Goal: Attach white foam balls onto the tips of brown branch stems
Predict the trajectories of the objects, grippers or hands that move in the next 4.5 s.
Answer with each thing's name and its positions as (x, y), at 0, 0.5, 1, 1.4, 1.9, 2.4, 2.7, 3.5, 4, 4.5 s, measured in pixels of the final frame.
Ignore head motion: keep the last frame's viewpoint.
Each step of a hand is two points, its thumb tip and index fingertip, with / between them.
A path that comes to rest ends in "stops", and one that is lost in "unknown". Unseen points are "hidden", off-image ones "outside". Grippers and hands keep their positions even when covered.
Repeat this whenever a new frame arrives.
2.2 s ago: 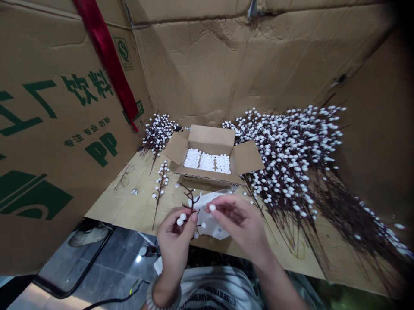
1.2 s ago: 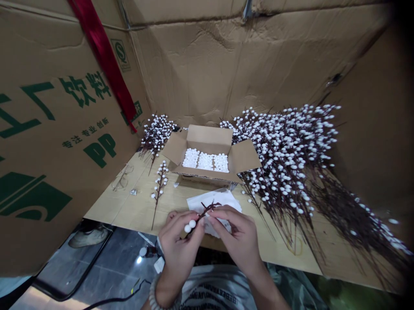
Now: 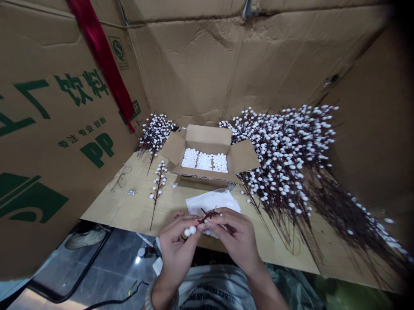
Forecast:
brown branch stem with white foam balls: (199, 224) (199, 222) (196, 221) (192, 225) (198, 227) (206, 234) (210, 235) (211, 237) (214, 238) (216, 239)
white foam ball: hidden hidden (202, 221) (198, 227) (202, 232) hidden hidden hidden hidden hidden
white foam ball: hidden hidden hidden hidden hidden (213, 204) (217, 220) (213, 226) (215, 228) (215, 231)
left hand: (202, 223)/(205, 226) (202, 223)/(200, 222) (196, 217)/(196, 217) (189, 218)/(193, 220) (196, 219)/(199, 225) (204, 225)/(208, 243) (209, 227)/(213, 245) (214, 228)/(212, 249) (216, 228)/(213, 251) (218, 229)/(217, 252)
right hand: (207, 222)/(201, 226) (207, 222)/(202, 223) (208, 220)/(203, 217) (216, 161)/(215, 161) (209, 164)/(209, 160) (210, 205)/(211, 200) (213, 224)/(210, 219) (215, 225)/(208, 226) (216, 227)/(208, 228) (217, 230)/(207, 231)

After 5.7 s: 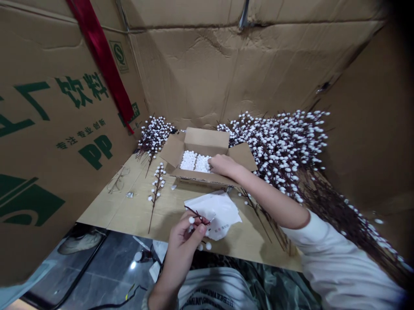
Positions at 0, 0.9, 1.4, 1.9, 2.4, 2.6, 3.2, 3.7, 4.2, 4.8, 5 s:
brown branch stem with white foam balls: (201, 227) (191, 226) (190, 221) (184, 212) (184, 203) (183, 203) (183, 203) (186, 205) (194, 217) (199, 222) (199, 223)
white foam ball: hidden hidden hidden hidden hidden hidden (209, 146) (213, 141) (211, 206) (213, 217) (212, 218)
white foam ball: hidden hidden hidden hidden hidden hidden hidden hidden (222, 202) (224, 211) (224, 212)
left hand: (205, 222)/(208, 227) (197, 221)/(194, 222) (198, 216)/(198, 220) (192, 210)/(192, 212) (192, 201)/(192, 208) (191, 201)/(191, 207) (190, 201)/(191, 206) (192, 203)/(192, 208) (197, 214)/(195, 216) (203, 219)/(202, 222) (203, 219)/(202, 222)
right hand: (209, 169)/(210, 165) (207, 173)/(207, 170) (206, 158)/(204, 159) (201, 151)/(201, 151) (195, 168)/(195, 165) (193, 153)/(194, 158) (208, 141)/(205, 143) (212, 139)/(216, 143) (213, 195)/(216, 208) (216, 206)/(218, 220) (215, 208)/(218, 220)

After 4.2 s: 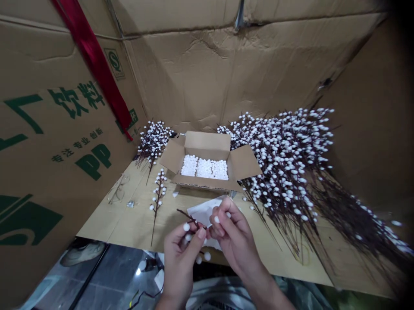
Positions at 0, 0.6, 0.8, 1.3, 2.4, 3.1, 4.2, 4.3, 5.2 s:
brown branch stem with white foam balls: (199, 231) (204, 237) (205, 238) (205, 237) (207, 236) (209, 241) (219, 250) (219, 250) (220, 253)
white foam ball: (217, 220) (220, 232) (219, 233) (216, 233) (219, 228) (222, 230) (222, 234) stops
white foam ball: (228, 214) (232, 225) (232, 226) (230, 226) (247, 227) hidden (227, 243) stops
left hand: (202, 228)/(200, 229) (209, 234)/(207, 236) (209, 234)/(208, 237) (210, 233)/(208, 238) (213, 234)/(213, 234) (215, 237)/(220, 237) (210, 246)/(222, 245) stops
right hand: (219, 208)/(222, 221) (223, 221)/(226, 234) (221, 223)/(225, 234) (218, 223)/(222, 235) (251, 217)/(237, 225) (233, 236)/(231, 245) (232, 236)/(231, 245) (231, 238)/(231, 247) (230, 237)/(230, 250)

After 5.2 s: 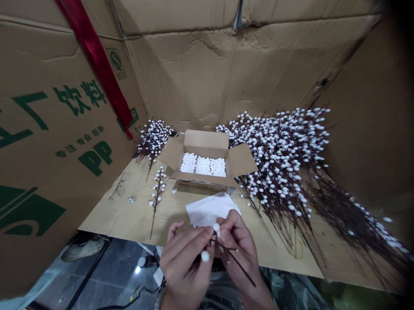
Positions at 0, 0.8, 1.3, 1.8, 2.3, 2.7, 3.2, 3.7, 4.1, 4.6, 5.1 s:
brown branch stem with white foam balls: (214, 242) (213, 241) (213, 240) (195, 235) (196, 232) (199, 196) (219, 153) (229, 148) (232, 147) stops
white foam ball: (217, 227) (217, 225) (215, 225) (203, 215) (197, 208) (207, 179) (233, 136) hidden hidden hidden hidden
white foam ball: (219, 233) (219, 234) (217, 233) (201, 221) (201, 210) (211, 178) (238, 135) hidden hidden hidden hidden
white foam ball: hidden hidden hidden hidden hidden (249, 203) (272, 136) (256, 125) (250, 128) stops
left hand: (207, 238)/(216, 234) (205, 236)/(215, 233) (205, 238)/(215, 234) (202, 225)/(203, 225) (194, 208)/(192, 199) (206, 176)/(205, 177) (232, 129)/(230, 138) (236, 138)/(238, 144) (236, 137)/(236, 145) (239, 138)/(239, 145) (240, 138)/(242, 145)
right hand: (223, 227)/(224, 239) (225, 229)/(223, 243) (223, 229)/(224, 242) (238, 215)/(230, 222) (230, 213)/(232, 202) (238, 187)/(239, 181) (273, 122)/(269, 132) (260, 114)/(255, 126) (256, 117)/(252, 130) stops

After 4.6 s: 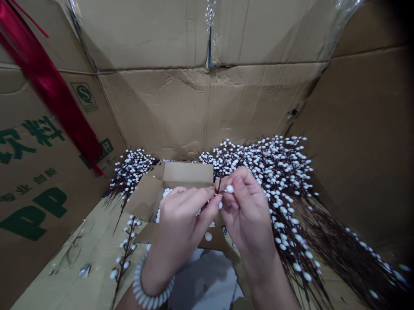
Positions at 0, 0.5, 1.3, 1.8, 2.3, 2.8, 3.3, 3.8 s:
brown branch stem with white foam balls: (211, 214) (213, 215) (214, 216) (216, 219) (216, 218) (217, 217) (214, 231) (221, 251)
white foam ball: (230, 189) (229, 190) (228, 190) (227, 191) (226, 191) (227, 189) (223, 201) hidden
left hand: (218, 197)/(219, 204) (219, 199)/(223, 206) (221, 198)/(225, 209) (222, 199)/(224, 214) (221, 198)/(225, 215) (223, 197)/(228, 207) (208, 185)/(216, 201) (224, 216)/(226, 202)
right hand: (233, 174)/(232, 189) (232, 177)/(235, 193) (232, 177)/(233, 193) (233, 179)/(233, 197) (232, 178)/(232, 196) (232, 178)/(232, 194) (244, 182)/(238, 196) (235, 190)/(229, 197)

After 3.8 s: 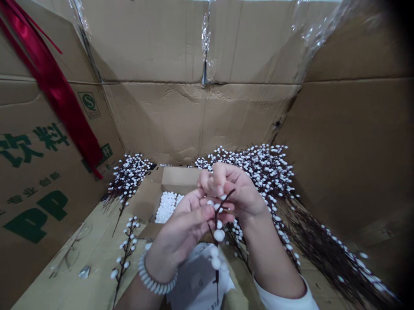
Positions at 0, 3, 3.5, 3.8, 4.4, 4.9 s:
brown branch stem with white foam balls: (217, 231) (156, 222) (186, 242) (228, 259) (287, 244) (299, 242)
left hand: (218, 205)/(220, 198) (159, 195)/(137, 192) (167, 194)/(160, 185) (207, 203)/(205, 195) (204, 189)/(216, 179) (204, 191)/(215, 179)

